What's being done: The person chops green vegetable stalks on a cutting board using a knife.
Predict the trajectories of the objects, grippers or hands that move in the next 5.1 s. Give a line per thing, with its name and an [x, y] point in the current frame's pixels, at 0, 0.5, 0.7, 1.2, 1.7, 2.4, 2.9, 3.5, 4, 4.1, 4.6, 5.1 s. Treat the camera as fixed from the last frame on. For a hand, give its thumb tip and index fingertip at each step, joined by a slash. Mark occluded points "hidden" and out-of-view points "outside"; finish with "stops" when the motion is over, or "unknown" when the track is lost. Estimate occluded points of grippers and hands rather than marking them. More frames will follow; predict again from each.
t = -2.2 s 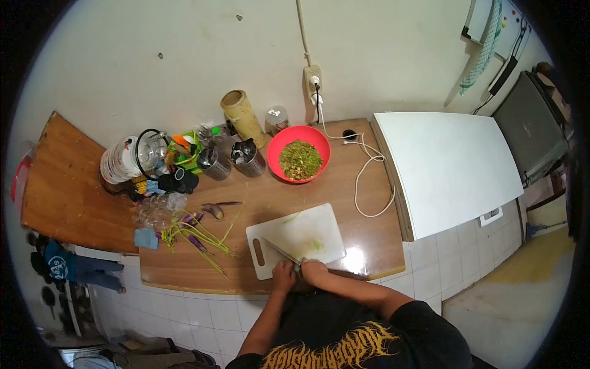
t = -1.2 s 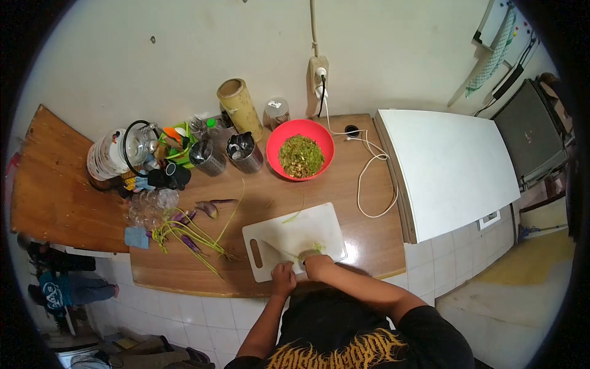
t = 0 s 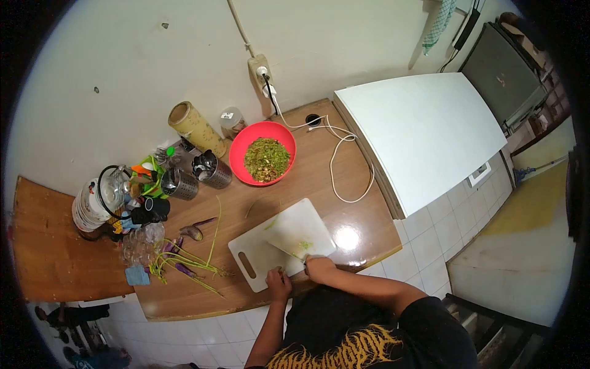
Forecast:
kitchen knife with black handle: [291, 255] [296, 248] [296, 251] [292, 250] [291, 250] [291, 252] [291, 251] [292, 251] [288, 249] [287, 249] [281, 247] [279, 248]
left hand: [285, 274]/[282, 269] [295, 261]/[294, 256] [296, 260]/[296, 256] [295, 259]/[295, 256] [295, 259]/[294, 257] [296, 259]/[295, 258] [296, 261]/[294, 259] [295, 262]/[293, 258] [291, 263]/[290, 260] [287, 263]/[287, 261] [280, 265]/[280, 263] [277, 266]/[276, 264]
right hand: [307, 270]/[311, 263] [313, 267]/[320, 261] [311, 269]/[317, 264] [310, 269]/[314, 263] [309, 269]/[313, 263] [309, 266]/[310, 262] [311, 266]/[312, 262] [309, 266]/[312, 262] [302, 269]/[307, 265] [299, 271]/[305, 267] [285, 275]/[293, 274] [280, 272]/[289, 271]

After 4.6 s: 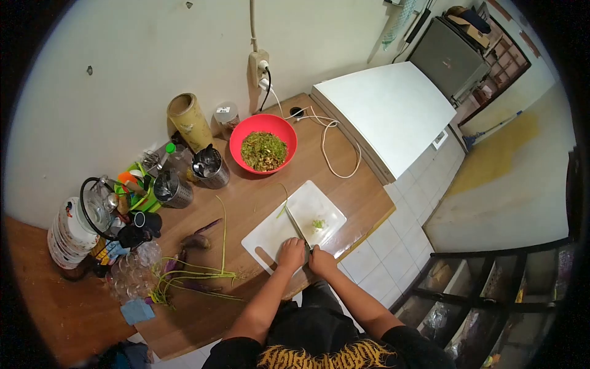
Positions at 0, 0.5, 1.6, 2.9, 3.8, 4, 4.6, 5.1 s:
kitchen knife with black handle: [299, 230] [297, 231] [299, 233] [317, 231] [319, 233] [316, 234] [311, 234] [320, 224]
left hand: [303, 247]/[302, 245] [301, 248]/[299, 247] [300, 249]/[300, 246] [312, 238]/[310, 237] [316, 242]/[313, 238] [315, 241]/[312, 239] [313, 240]/[310, 240] [312, 234]/[309, 237]
right hand: [311, 255]/[316, 252] [306, 252]/[313, 251] [307, 255]/[315, 253] [335, 242]/[337, 239] [337, 243]/[339, 241] [336, 244]/[337, 241] [333, 244]/[332, 242] [339, 238]/[339, 234]

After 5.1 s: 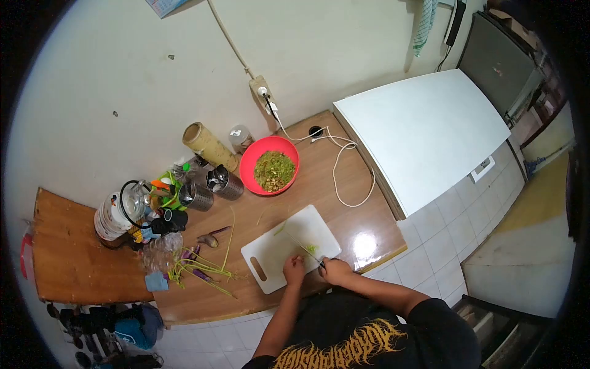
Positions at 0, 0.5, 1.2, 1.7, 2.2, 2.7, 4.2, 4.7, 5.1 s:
kitchen knife with black handle: [307, 251] [307, 254] [295, 260] [306, 266] [303, 270] [330, 241] [306, 260] [325, 236] [333, 230]
thin curved green stalk scrap: [283, 225] [283, 225] [283, 225] [283, 225] [283, 225] [283, 225] [248, 281] [246, 280] hidden
left hand: [300, 258]/[298, 260] [284, 272]/[286, 276] [309, 264]/[306, 262] [307, 266]/[304, 262] [295, 264]/[292, 260] [270, 249]/[267, 247] [259, 286]/[258, 287] [259, 284]/[258, 286] [239, 287]/[239, 287]
right hand: [322, 269]/[326, 264] [320, 267]/[323, 263] [320, 271]/[322, 264] [323, 274]/[325, 267] [321, 278]/[323, 271] [339, 256]/[342, 261] [326, 274]/[328, 271] [339, 253]/[343, 254] [343, 246]/[347, 252]

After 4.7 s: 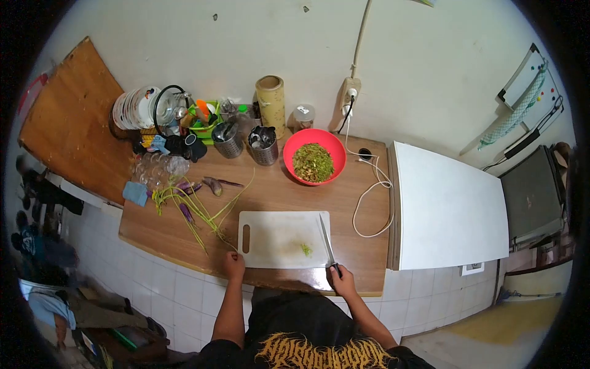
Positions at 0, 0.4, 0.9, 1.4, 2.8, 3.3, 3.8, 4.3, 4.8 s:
kitchen knife with black handle: [328, 246] [337, 244] [338, 245] [338, 243] [297, 255] [291, 250] [287, 236] stops
long green vegetable stalk: hidden [211, 233] [139, 224] [231, 247] [243, 251] [245, 252] [241, 253] stops
left hand: [238, 254]/[236, 254] [220, 246]/[219, 246] [140, 224]/[142, 224] [260, 243]/[261, 245] [280, 252]/[280, 251] stops
right hand: [332, 267]/[333, 269] [338, 263]/[337, 270] [339, 262]/[337, 271] [339, 261]/[337, 270] [304, 275]/[308, 272] [296, 272]/[303, 276] [288, 260]/[296, 263] [286, 257]/[295, 261] [285, 262]/[294, 265]

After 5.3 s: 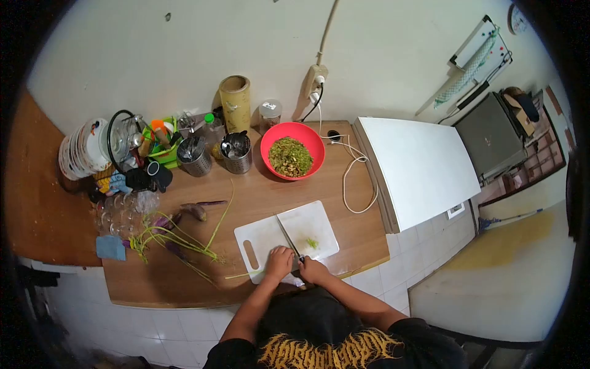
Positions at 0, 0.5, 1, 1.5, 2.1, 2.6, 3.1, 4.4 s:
kitchen knife with black handle: [290, 242] [291, 239] [302, 246] [295, 239] [295, 242] [292, 244] [290, 243] [304, 239]
right hand: [299, 261]/[306, 262] [300, 260]/[306, 260] [310, 266]/[315, 268] [302, 260]/[307, 261] [300, 262]/[306, 263] [300, 264]/[306, 265] [299, 265]/[305, 266] [312, 259]/[318, 259]

